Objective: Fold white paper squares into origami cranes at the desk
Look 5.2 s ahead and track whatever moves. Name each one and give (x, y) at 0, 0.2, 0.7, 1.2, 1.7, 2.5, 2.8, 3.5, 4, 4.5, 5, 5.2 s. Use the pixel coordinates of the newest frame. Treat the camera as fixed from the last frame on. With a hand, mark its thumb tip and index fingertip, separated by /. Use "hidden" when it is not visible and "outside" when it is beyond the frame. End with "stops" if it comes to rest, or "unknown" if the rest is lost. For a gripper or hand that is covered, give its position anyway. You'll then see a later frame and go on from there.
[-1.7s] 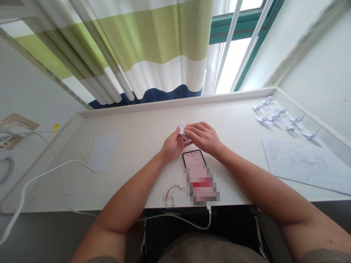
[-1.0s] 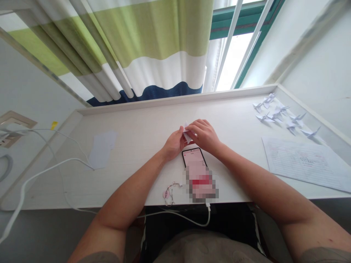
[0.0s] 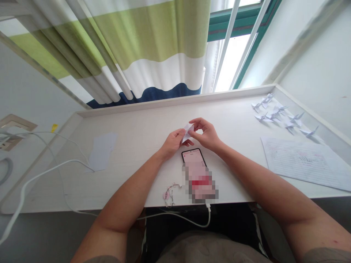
left hand: (187, 128)/(191, 135) (189, 129)/(193, 132) (194, 138)/(193, 136) (189, 138)/(189, 139) (188, 138)/(190, 131) (187, 135)/(187, 132) (189, 137)/(190, 135) (192, 137)/(193, 136) stops
right hand: (190, 132)/(189, 125) (190, 136)/(188, 129) (189, 133)/(190, 135) (191, 134)/(189, 135) (188, 135)/(185, 136) (191, 135)/(184, 130) (187, 136)/(185, 135) (188, 137)/(183, 131) (192, 133)/(187, 130) (187, 137)/(185, 138) (190, 133)/(189, 133) (191, 129)/(190, 127)

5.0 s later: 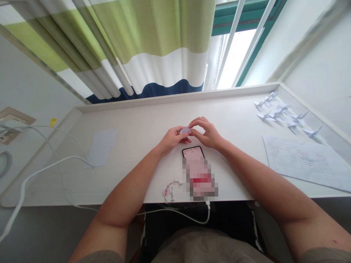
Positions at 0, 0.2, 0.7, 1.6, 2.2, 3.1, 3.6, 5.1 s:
left hand: (192, 133)/(191, 131) (193, 132)/(192, 130) (196, 137)/(193, 130) (191, 129)/(192, 128) (192, 129)/(192, 129) (190, 128)/(189, 133) (187, 126)/(185, 132) (191, 130)/(192, 126)
right hand: (191, 130)/(190, 131) (192, 126)/(192, 124) (192, 133)/(189, 128) (191, 123)/(190, 125) (190, 127)/(189, 126) (196, 122)/(196, 126) (186, 131)/(190, 127) (191, 124)/(195, 130)

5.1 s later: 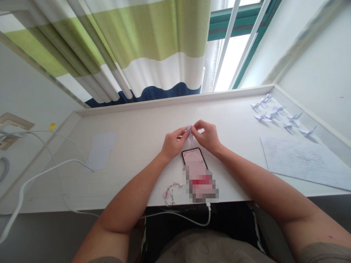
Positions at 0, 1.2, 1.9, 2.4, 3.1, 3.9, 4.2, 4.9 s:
left hand: (190, 132)/(191, 128) (183, 126)/(180, 125) (188, 132)/(187, 131) (186, 132)/(186, 129) (192, 132)/(187, 129) (190, 130)/(185, 130) (193, 133)/(189, 133) (190, 128)/(193, 136)
right hand: (190, 126)/(194, 132) (187, 133)/(187, 129) (189, 133)/(186, 131) (188, 131)/(187, 129) (191, 129)/(189, 131) (191, 122)/(192, 125) (191, 122)/(190, 124) (194, 120)/(192, 124)

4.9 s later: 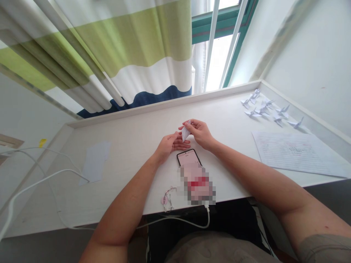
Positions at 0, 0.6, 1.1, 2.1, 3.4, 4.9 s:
partly folded white origami paper: (185, 132) (180, 133) (178, 136) (180, 138) (179, 142) (180, 141)
left hand: (182, 131)/(186, 138) (179, 134)/(178, 138) (177, 130)/(172, 127) (184, 137)/(179, 134) (182, 134)/(181, 134) (184, 135)/(182, 135)
right hand: (184, 123)/(184, 127) (180, 130)/(182, 128) (177, 137)/(180, 137) (182, 134)/(179, 134) (180, 134)/(181, 134) (179, 132)/(182, 133)

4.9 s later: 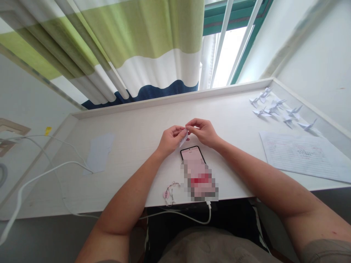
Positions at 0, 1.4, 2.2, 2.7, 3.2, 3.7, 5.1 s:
partly folded white origami paper: (184, 137) (185, 134) (188, 132) (187, 133) (190, 129) (186, 130) (188, 132)
left hand: (189, 130)/(187, 131) (193, 138)/(192, 137) (194, 138)/(194, 136) (193, 136)/(194, 135) (194, 136)/(194, 137) (188, 129)/(186, 133) (188, 129)/(186, 128)
right hand: (185, 128)/(186, 128) (185, 130)/(190, 132) (193, 116)/(191, 131) (186, 125)/(188, 130) (191, 118)/(192, 127) (185, 126)/(188, 132) (185, 126)/(187, 131)

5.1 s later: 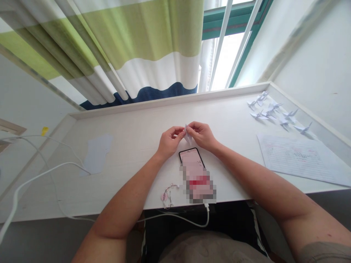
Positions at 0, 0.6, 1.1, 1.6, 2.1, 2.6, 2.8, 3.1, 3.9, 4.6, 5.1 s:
partly folded white origami paper: (187, 134) (185, 138) (182, 138) (182, 141) (181, 140) (181, 142) (181, 141) (182, 141) (181, 140) (186, 128) (186, 130)
left hand: (186, 131)/(185, 130) (185, 129)/(183, 132) (181, 128)/(180, 132) (179, 129)/(180, 134) (181, 130)/(181, 133) (183, 131)/(181, 134) (181, 130)/(181, 133) (183, 131)/(182, 132) (182, 126)/(178, 131) (188, 131)/(185, 138) (185, 132)/(182, 138)
right hand: (184, 128)/(186, 133) (180, 132)/(183, 135) (180, 134)/(181, 135) (180, 135)/(181, 137) (180, 135)/(182, 136) (179, 136)/(181, 137) (179, 136)/(181, 137) (179, 135)/(182, 138) (177, 139)/(182, 143) (183, 128)/(187, 134) (184, 127)/(186, 130)

